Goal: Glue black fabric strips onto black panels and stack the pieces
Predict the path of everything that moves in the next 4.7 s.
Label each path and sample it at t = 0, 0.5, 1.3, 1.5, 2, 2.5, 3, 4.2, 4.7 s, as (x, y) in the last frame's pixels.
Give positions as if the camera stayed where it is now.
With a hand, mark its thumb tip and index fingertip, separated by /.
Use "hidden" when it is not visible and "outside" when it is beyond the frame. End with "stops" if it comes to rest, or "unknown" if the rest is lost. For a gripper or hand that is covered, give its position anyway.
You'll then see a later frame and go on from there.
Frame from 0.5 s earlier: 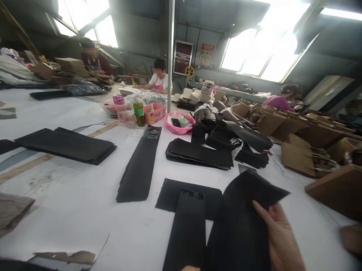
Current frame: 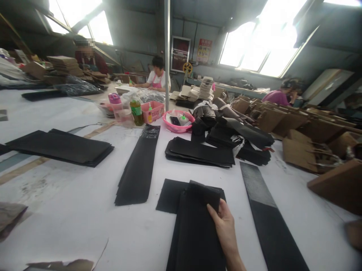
long black fabric strip: (199, 231) (195, 230) (192, 226) (193, 224) stops
right hand: (212, 205)/(213, 197) (206, 213)/(207, 206) (208, 203)/(208, 211) stops

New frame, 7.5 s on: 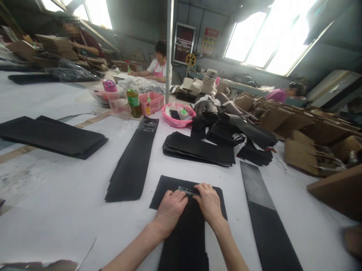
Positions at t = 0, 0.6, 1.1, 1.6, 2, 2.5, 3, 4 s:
left hand: (184, 202)/(187, 200) (184, 195)/(191, 187) (186, 194)/(189, 194) (186, 195)/(191, 192) (187, 196)/(190, 195) (188, 197)/(191, 195) (189, 198)/(194, 194) (191, 198)/(197, 195)
right hand: (197, 195)/(194, 189) (196, 193)/(195, 191) (196, 194)/(193, 192) (194, 194)/(192, 197) (194, 193)/(192, 196) (197, 194)/(195, 197) (201, 197)/(197, 195) (206, 199)/(201, 196)

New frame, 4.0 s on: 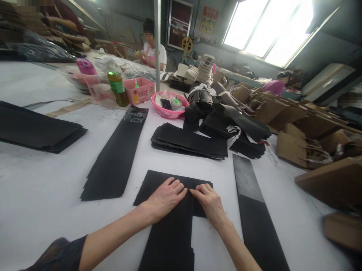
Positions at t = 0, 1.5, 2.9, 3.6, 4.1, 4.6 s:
long black fabric strip: (171, 233) (172, 224) (173, 221) (173, 222) stops
left hand: (178, 194)/(186, 190) (171, 188)/(173, 188) (165, 187)/(170, 185) (165, 190)/(168, 190) stops
right hand: (195, 195)/(190, 191) (186, 192)/(177, 185) (188, 193)/(176, 184) (186, 195)/(176, 185) (184, 193)/(174, 184) (178, 188)/(174, 186)

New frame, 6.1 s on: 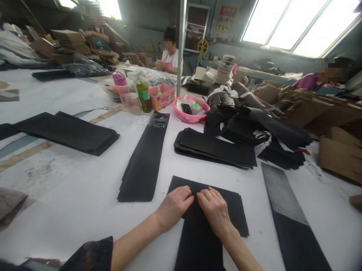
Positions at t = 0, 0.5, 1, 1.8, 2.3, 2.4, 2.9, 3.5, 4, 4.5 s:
long black fabric strip: (200, 237) (200, 236) (199, 239) outside outside outside outside outside outside outside
left hand: (191, 199)/(194, 199) (189, 198)/(190, 200) (189, 199)/(191, 199) (206, 228)/(204, 233) (210, 244)/(210, 249) (211, 243)/(210, 246) (209, 246)/(212, 250) (209, 247)/(211, 253) (207, 239)/(205, 245) (209, 242)/(210, 246)
right hand: (202, 197)/(198, 199) (203, 201)/(201, 195) (206, 204)/(206, 200) (218, 227)/(214, 227) (224, 239)/(217, 238) (226, 244)/(216, 239) (218, 246)/(211, 241) (220, 251)/(211, 244) (229, 238)/(224, 235) (214, 243)/(209, 236)

